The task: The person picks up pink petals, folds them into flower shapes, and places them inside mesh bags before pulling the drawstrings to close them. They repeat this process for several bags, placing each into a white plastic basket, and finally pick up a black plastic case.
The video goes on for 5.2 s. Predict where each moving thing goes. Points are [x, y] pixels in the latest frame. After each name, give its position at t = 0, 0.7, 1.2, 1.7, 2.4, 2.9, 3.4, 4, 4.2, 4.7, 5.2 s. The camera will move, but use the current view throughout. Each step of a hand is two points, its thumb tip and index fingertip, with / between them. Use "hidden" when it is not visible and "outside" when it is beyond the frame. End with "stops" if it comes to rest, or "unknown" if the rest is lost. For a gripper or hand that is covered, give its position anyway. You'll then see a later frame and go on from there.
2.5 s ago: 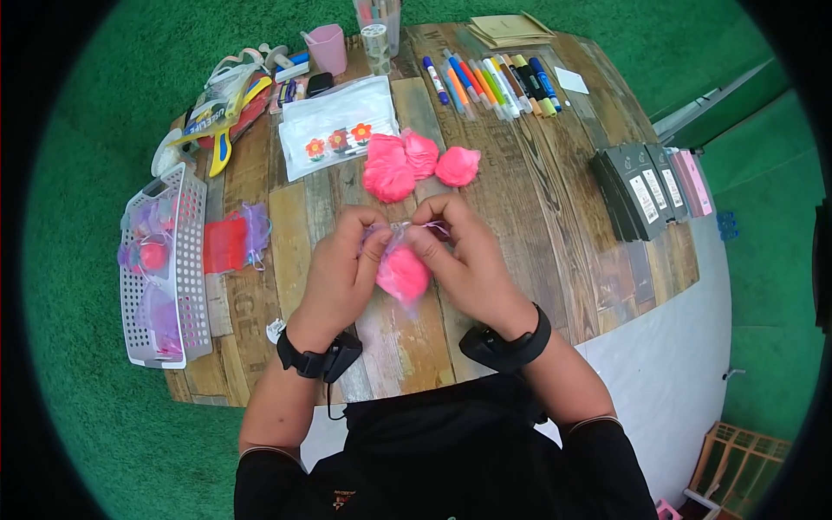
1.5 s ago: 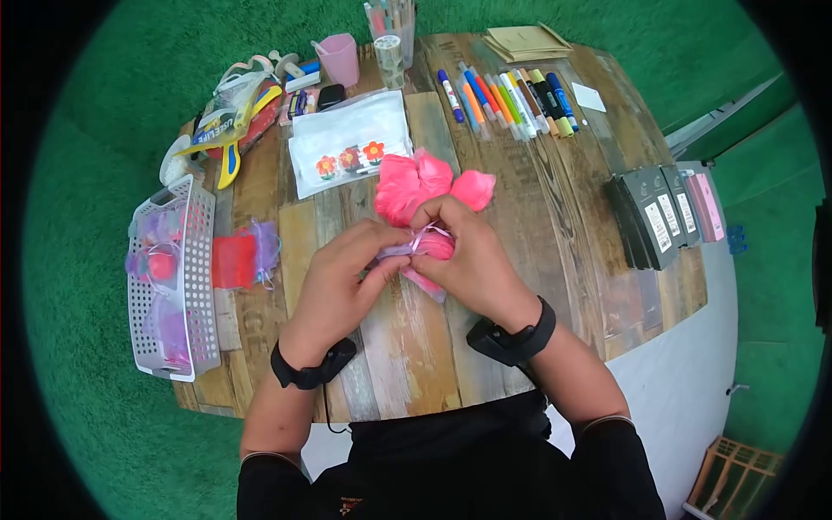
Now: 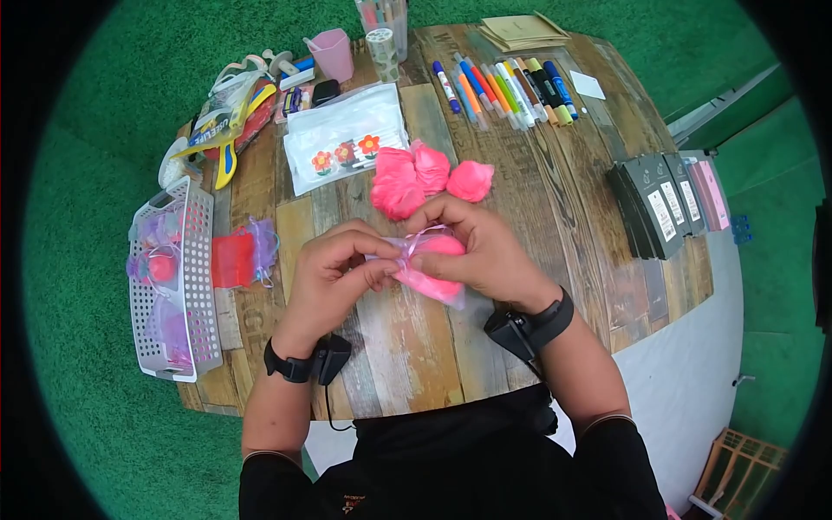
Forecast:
purple mesh bag filled with pink petals: [429, 268] [435, 250] [423, 271] [447, 302] [423, 241] [435, 264] [460, 302] [451, 283] [440, 270] [454, 240] [456, 243]
left hand: [390, 266]/[396, 254] [400, 263]/[400, 264] [390, 264]/[389, 264] [413, 307]/[410, 300] [388, 238]/[382, 233] [418, 242]/[418, 237] [433, 288]/[435, 280] [411, 271]/[408, 265] [404, 256]/[399, 253] [414, 253]/[407, 253] [418, 257]/[416, 252]
right hand: [417, 266]/[409, 230] [408, 279]/[404, 228] [426, 250]/[421, 227] [422, 245]/[420, 242] [388, 274]/[382, 295] [445, 263]/[451, 252] [456, 246]/[458, 239] [423, 274]/[410, 276] [420, 268]/[402, 261] [436, 252]/[440, 209] [438, 254]/[439, 226]

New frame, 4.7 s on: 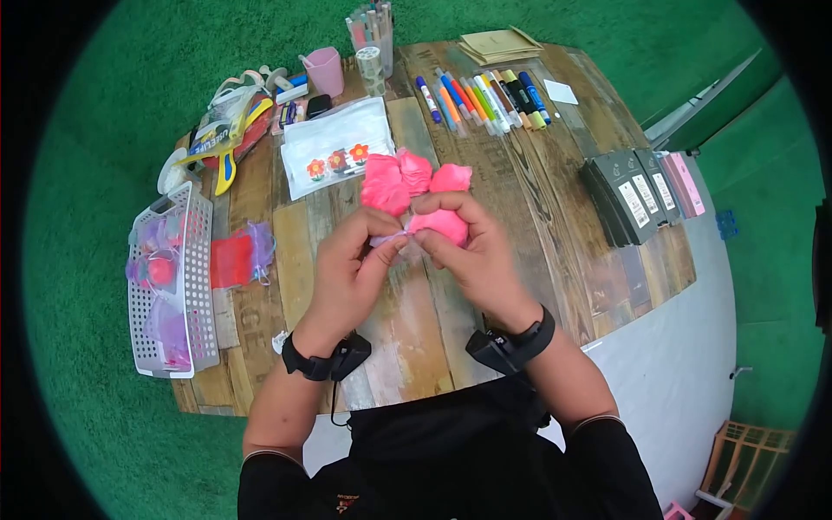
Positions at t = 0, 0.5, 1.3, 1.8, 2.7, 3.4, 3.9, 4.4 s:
purple mesh bag filled with pink petals: [435, 227] [437, 230] [413, 203] [413, 206] [415, 299] [417, 234] [415, 223] [402, 203]
left hand: [400, 240]/[394, 240] [404, 243]/[402, 240] [384, 218]/[381, 221] [389, 226]/[386, 223] [393, 282]/[395, 274] [384, 232]/[381, 222] [385, 227]/[388, 214] [370, 215]/[373, 206]
right hand: [419, 238]/[422, 201] [421, 240]/[422, 215] [397, 254]/[390, 247] [402, 258]/[404, 270] [416, 256]/[413, 266] [400, 248]/[392, 260] [403, 241]/[388, 256] [399, 276]/[399, 249]

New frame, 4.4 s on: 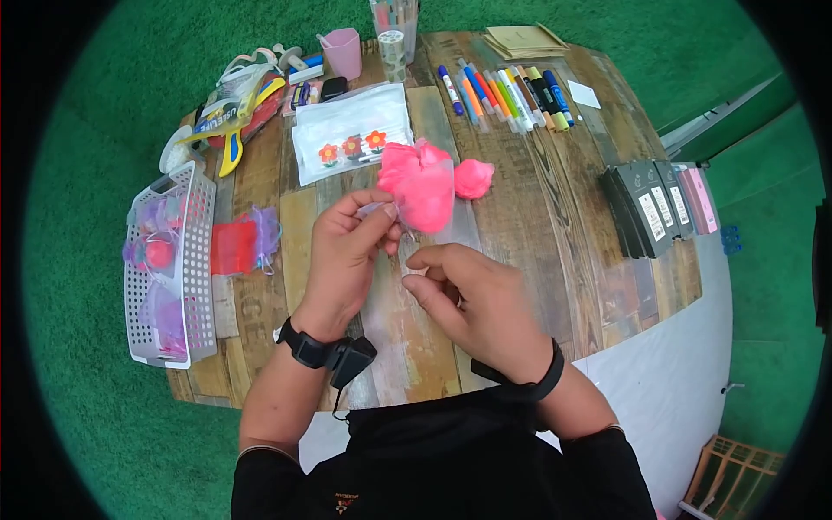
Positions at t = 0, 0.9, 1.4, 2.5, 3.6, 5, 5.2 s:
purple mesh bag filled with pink petals: [424, 199] [411, 178] [409, 175] [394, 177] [411, 188] [403, 200] [402, 201]
left hand: [389, 209]/[392, 199] [386, 206]/[388, 202] [395, 213]/[396, 204] [394, 217]/[397, 207] [406, 224]/[413, 216] [401, 226]/[405, 218] [402, 229]/[405, 221]
right hand: [419, 278]/[420, 249] [413, 226]/[412, 218] [422, 221]/[422, 208] [412, 223]/[409, 207] [424, 232]/[443, 217] [415, 236]/[416, 219] [415, 236]/[417, 221]

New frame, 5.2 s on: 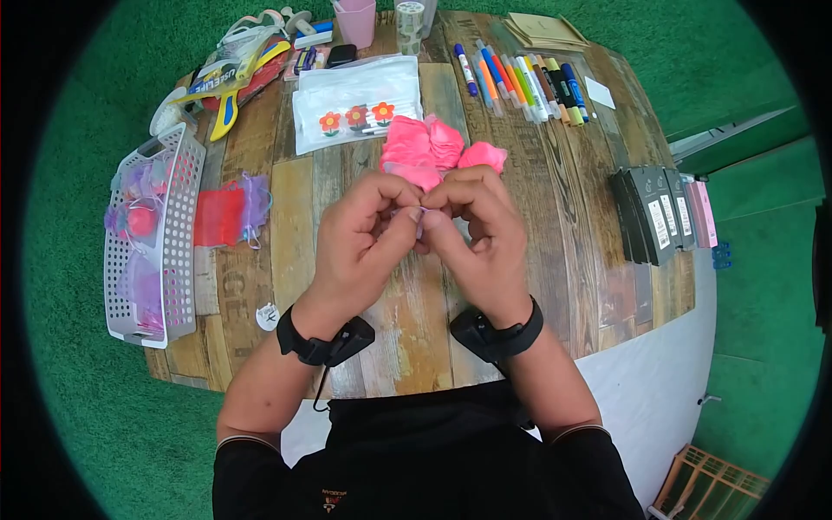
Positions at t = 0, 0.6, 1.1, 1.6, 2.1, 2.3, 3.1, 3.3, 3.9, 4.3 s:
purple mesh bag filled with pink petals: [413, 178] [412, 176] [418, 207] [411, 209] [416, 233] [410, 245] [413, 260] [412, 257] [424, 200] [416, 208]
left hand: [411, 209]/[415, 200] [407, 209]/[408, 202] [428, 231]/[425, 199] [402, 211]/[408, 190] [406, 212]/[411, 189] [405, 217]/[410, 198] [405, 233]/[417, 216] [405, 228]/[415, 211] [389, 171]/[378, 144] [393, 192]/[392, 173]
right hand: [424, 217]/[428, 201] [416, 221]/[421, 203] [439, 202]/[430, 197] [437, 196]/[431, 192] [428, 206]/[428, 197] [423, 214]/[427, 213] [427, 205]/[431, 233] [429, 201]/[432, 226] [410, 223]/[424, 175] [409, 222]/[413, 182]

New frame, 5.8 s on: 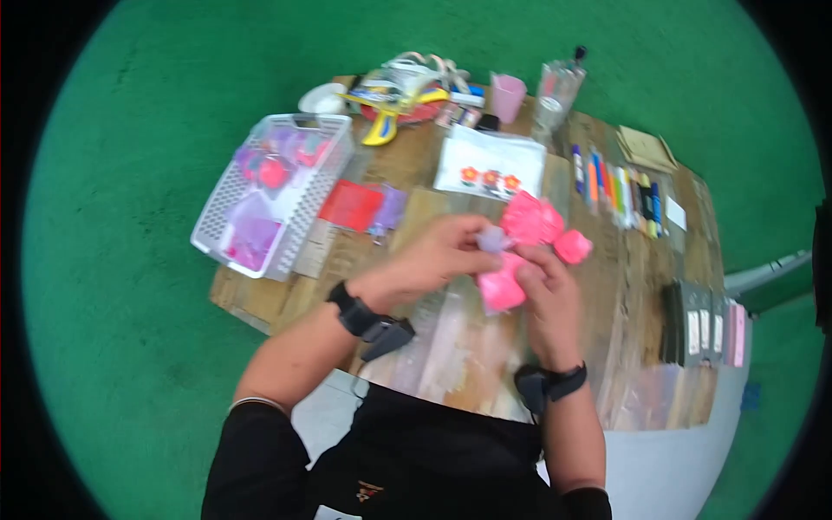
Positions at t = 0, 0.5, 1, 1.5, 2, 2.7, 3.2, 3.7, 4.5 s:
purple mesh bag filled with pink petals: [502, 277] [326, 157] [279, 175] [286, 176] stops
empty purple mesh bag: [389, 211] [389, 211] [389, 211] [389, 211] [389, 211] [384, 197] [406, 176] [474, 263] [445, 296]
left hand: [499, 265]/[504, 247] [314, 147]/[317, 140] [272, 167]/[264, 170] [274, 165]/[265, 158] [295, 161]/[289, 131] [380, 187]/[370, 186] [394, 169]/[389, 175] [461, 269]/[457, 264] [490, 244]/[482, 223]
right hand: [512, 270]/[513, 247] [490, 287]/[486, 264] [475, 300]/[471, 286] [475, 302]/[470, 289] [473, 301]/[468, 289] [471, 303]/[468, 293] [472, 304]/[469, 287] [483, 301]/[483, 276] [549, 256]/[554, 242]

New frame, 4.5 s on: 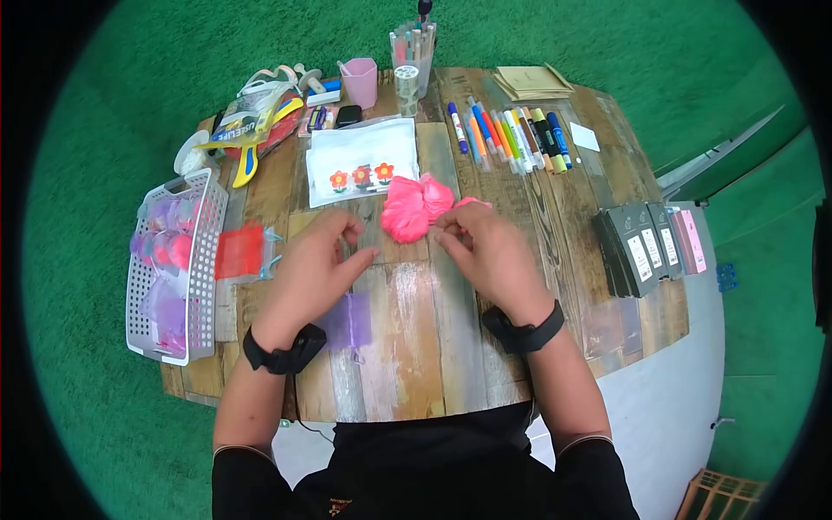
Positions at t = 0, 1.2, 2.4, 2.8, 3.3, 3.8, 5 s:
bunch of pink petals: [406, 220] [405, 209] [397, 217] [399, 213] [384, 250] [371, 241] [372, 236]
left hand: [370, 254]/[354, 235] [394, 225]/[389, 205] [390, 224]/[388, 202] [387, 225]/[390, 205] [373, 258]/[385, 236] [363, 248]/[369, 226] [363, 239]/[370, 218]
right hand: [440, 242]/[441, 224] [406, 216]/[401, 181] [412, 222]/[405, 199] [414, 222]/[412, 185] [411, 243]/[407, 223] [391, 236]/[392, 223] [389, 238]/[384, 223]

